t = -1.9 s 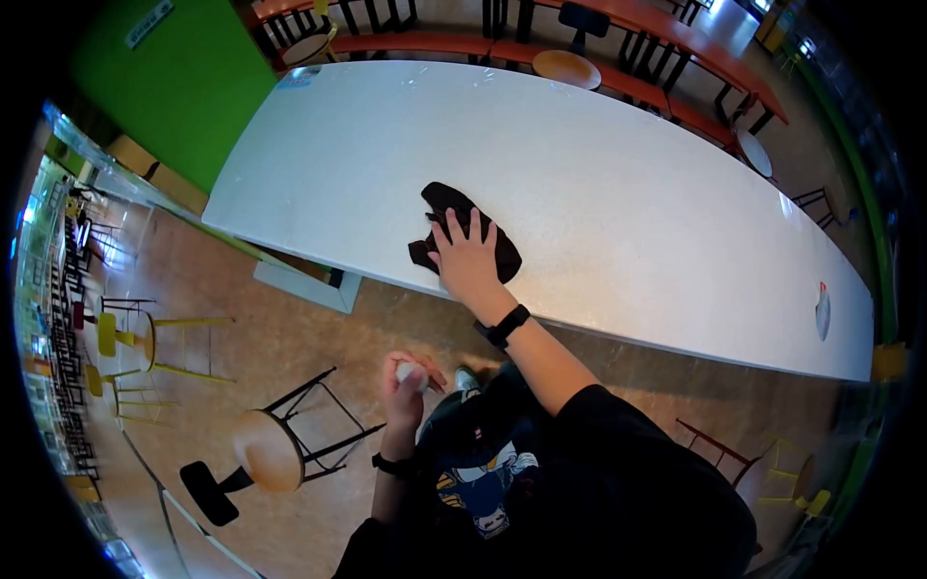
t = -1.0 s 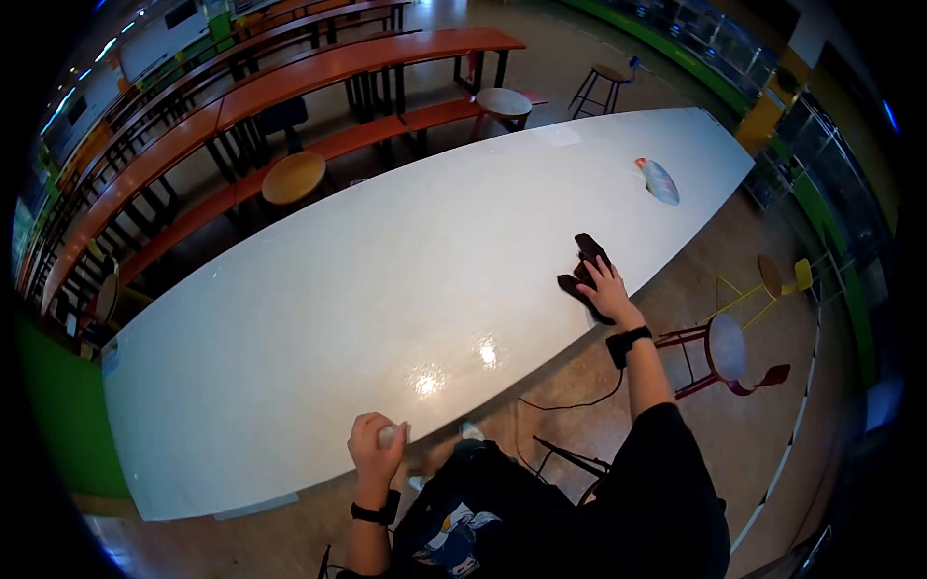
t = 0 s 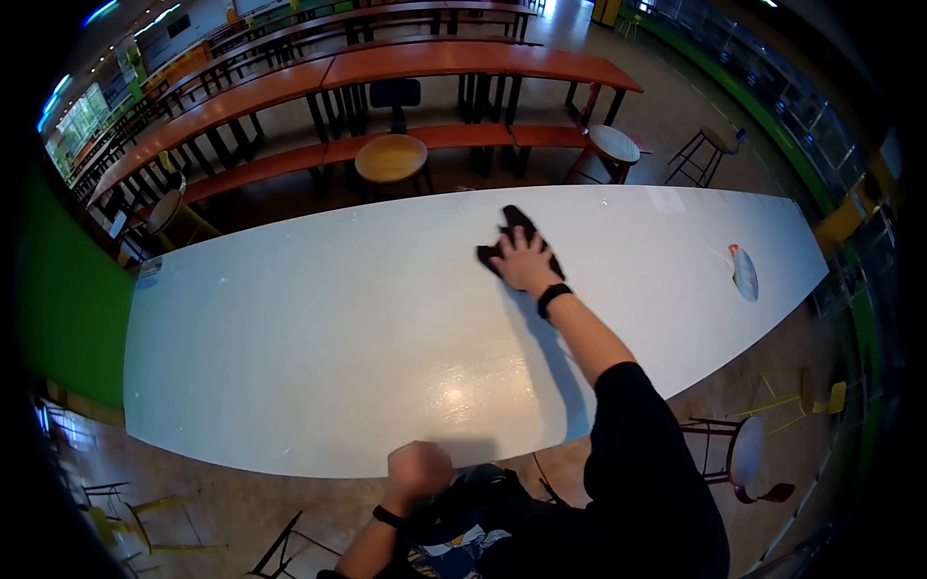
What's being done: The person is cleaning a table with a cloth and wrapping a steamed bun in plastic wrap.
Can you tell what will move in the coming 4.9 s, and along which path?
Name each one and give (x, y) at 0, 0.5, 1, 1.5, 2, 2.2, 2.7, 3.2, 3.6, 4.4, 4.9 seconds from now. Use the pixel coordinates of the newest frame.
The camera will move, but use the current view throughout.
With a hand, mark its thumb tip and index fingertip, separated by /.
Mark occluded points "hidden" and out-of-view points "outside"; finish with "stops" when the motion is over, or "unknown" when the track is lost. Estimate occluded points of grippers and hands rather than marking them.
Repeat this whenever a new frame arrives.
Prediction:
dark brown cloth: (520, 246) (310, 369) (636, 310) (614, 305) (414, 344) (401, 355) stops
small white steamed bun: hidden hidden (426, 451) (408, 442) (394, 443) (404, 446) (386, 443) stops
left hand: (444, 457)/(441, 458) (443, 467)/(443, 458) (450, 457)/(438, 438) (420, 446)/(424, 413) (397, 445)/(412, 422) (405, 430)/(412, 430) (380, 431)/(405, 428) (392, 427)/(398, 417) (412, 421)/(407, 452) (364, 413)/(377, 442) (369, 411)/(378, 441)
right hand: (493, 261)/(505, 235) (297, 404)/(284, 375) (619, 318)/(631, 296) (590, 314)/(604, 290) (394, 391)/(382, 353) (383, 396)/(367, 352) outside outside outside unknown

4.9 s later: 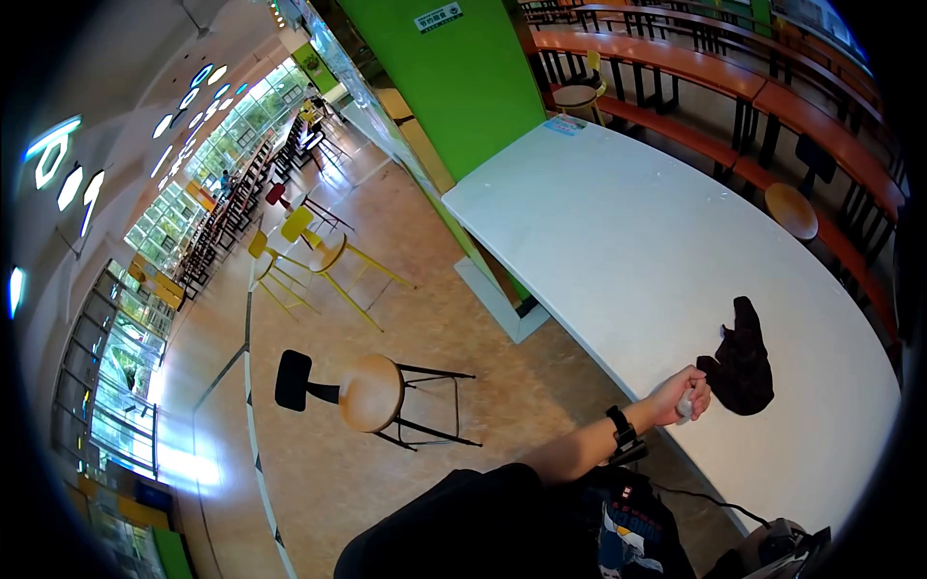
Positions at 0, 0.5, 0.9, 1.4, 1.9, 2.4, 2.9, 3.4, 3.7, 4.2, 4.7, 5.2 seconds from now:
dark brown cloth: (740, 363) (740, 363) (740, 363) (740, 363) (740, 363) (740, 363) (740, 363) (733, 350) (697, 378) (815, 519) (746, 410) (765, 419)
small white steamed bun: (685, 407) (685, 404) (685, 404) (684, 404) (571, 418) (585, 391) (594, 392) stops
left hand: (702, 370)/(685, 397) (700, 369)/(685, 395) (701, 367)/(686, 394) (696, 365)/(686, 393) (592, 401)/(581, 422) (589, 363)/(596, 366) (599, 369)/(604, 373) (597, 366)/(599, 366) stops

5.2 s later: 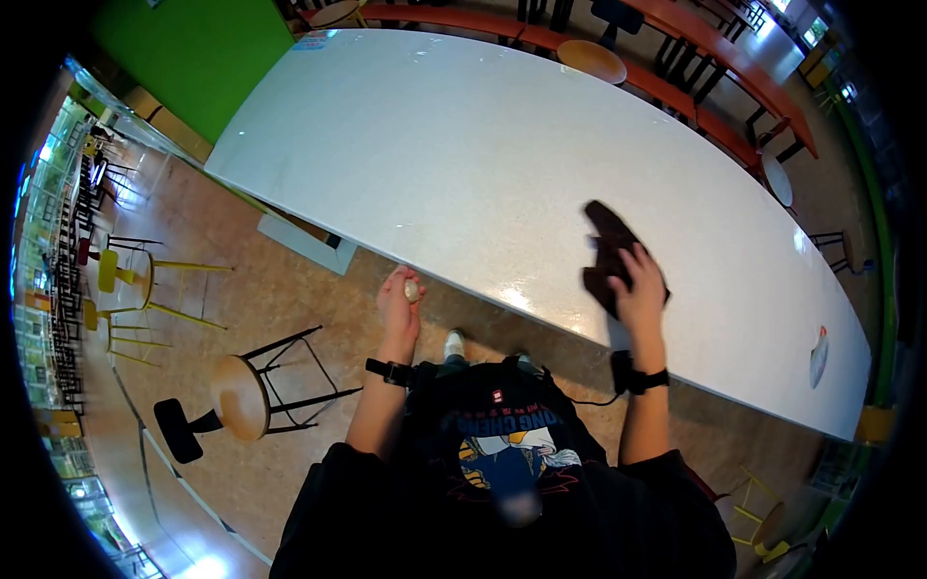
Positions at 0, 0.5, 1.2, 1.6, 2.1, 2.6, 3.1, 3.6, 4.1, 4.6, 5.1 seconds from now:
dark brown cloth: (621, 261) (726, 306) (724, 306) (724, 310) (717, 319) stops
right hand: (600, 281)/(610, 250) (719, 307)/(736, 298) (719, 307)/(735, 298) (725, 304)/(745, 294) (500, 310)/(493, 297) (439, 253)/(431, 238) (429, 261)/(420, 248) (437, 256)/(431, 244) (437, 259)/(431, 248) (434, 243)/(429, 230) (423, 227)/(410, 214)

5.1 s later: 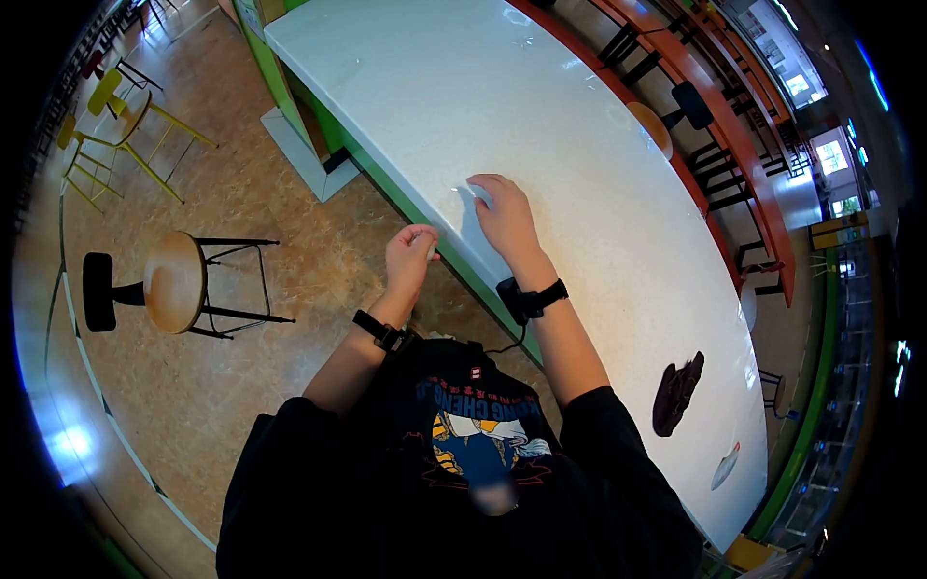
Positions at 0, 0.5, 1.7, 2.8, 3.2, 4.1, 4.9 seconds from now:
small white steamed bun: (430, 249) hidden hidden (440, 245) (424, 242) (422, 222) (543, 289)
clear piece of plastic wrap: (462, 197) (449, 212) (462, 198) (465, 220) (461, 227) (503, 307) (538, 318)
left hand: (429, 233)/(436, 233) (429, 225)/(428, 225) (434, 223)/(435, 225) (450, 241)/(447, 235) (439, 237)/(437, 232) (436, 239)/(417, 184) (525, 319)/(549, 258)
right hand: (480, 200)/(475, 182) (462, 211)/(451, 197) (481, 205)/(472, 188) (487, 225)/(477, 213) (483, 228)/(472, 220) (527, 314)/(523, 303) (551, 324)/(556, 314)

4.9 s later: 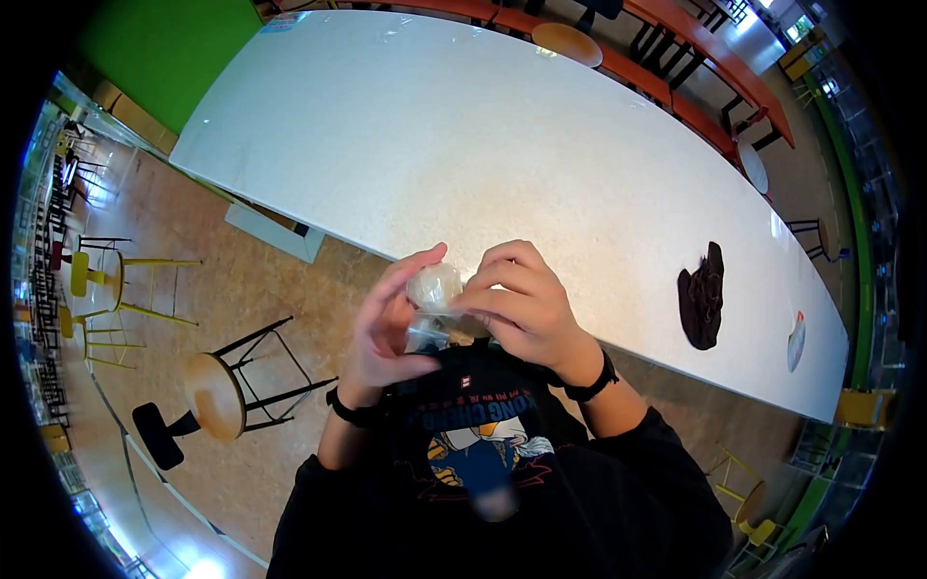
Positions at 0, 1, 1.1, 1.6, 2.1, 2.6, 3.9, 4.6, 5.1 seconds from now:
dark brown cloth: (701, 298) (701, 298) (701, 298) (701, 298) (719, 308) (687, 299) (376, 196) (573, 289) (726, 338)
small white steamed bun: (433, 288) (445, 313) (458, 302) (526, 300) (428, 305) (389, 371) (228, 368) hidden hidden
clear piece of plastic wrap: (433, 321) (445, 318) (456, 309) hidden hidden hidden hidden hidden hidden
left hand: (422, 327)/(419, 257) (423, 289)/(390, 209) (411, 275)/(408, 205) (526, 267)/(524, 235) (419, 272)/(421, 244) (351, 337)/(380, 359) (213, 359)/(214, 328) (362, 255)/(372, 263) (434, 212)/(430, 228)
right hand: (470, 314)/(462, 305) (458, 337)/(449, 305) (467, 331)/(463, 298) (527, 311)/(543, 282) (719, 327)/(727, 307) (674, 301)/(689, 289) (357, 215)/(368, 189) (583, 315)/(601, 292) (724, 346)/(732, 338)

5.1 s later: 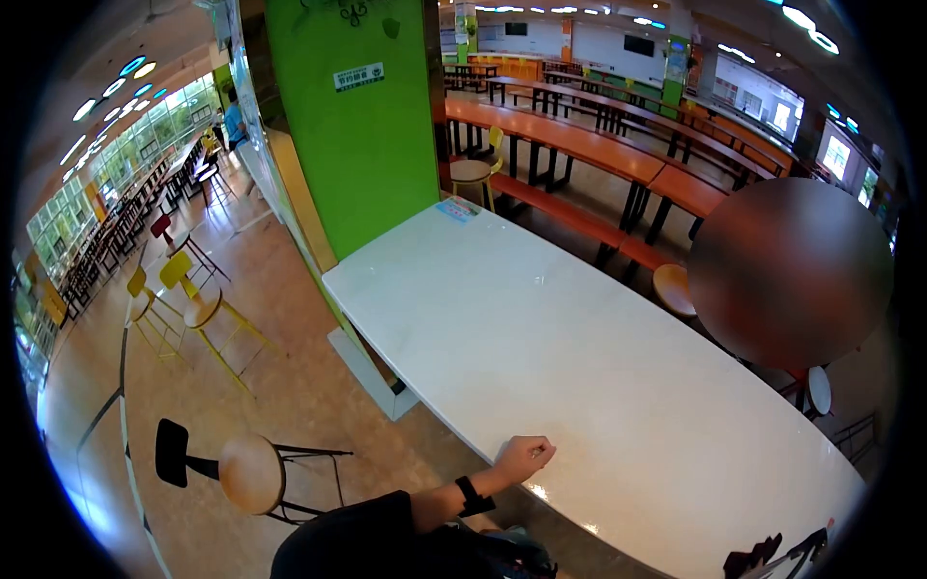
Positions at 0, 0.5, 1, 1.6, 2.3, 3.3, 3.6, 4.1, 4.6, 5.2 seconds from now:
dark brown cloth: (753, 557) (692, 458) (453, 320) (712, 486) (695, 402) (684, 512) (692, 509) (511, 423) (607, 479) (657, 492)
small white steamed bun: hidden (523, 472) hidden hidden hidden (383, 394) (401, 399) (397, 397) (385, 380) (405, 296)
left hand: (555, 448)/(546, 457) (540, 464)/(535, 473) (508, 502)/(514, 502) (484, 440)/(480, 438) (483, 434)/(483, 431) (379, 370)/(391, 382) (399, 376)/(408, 387) (394, 379)/(398, 379) (383, 365)/(384, 369) (406, 280)/(407, 286)
right hand: (750, 564)/(759, 556) (688, 445)/(699, 442) (444, 326)/(445, 311) (707, 486)/(717, 491) (693, 402)/(704, 384) (685, 512)/(705, 494) (692, 505)/(713, 501) (505, 434)/(523, 406) (614, 491)/(636, 469) (651, 500)/(673, 489)

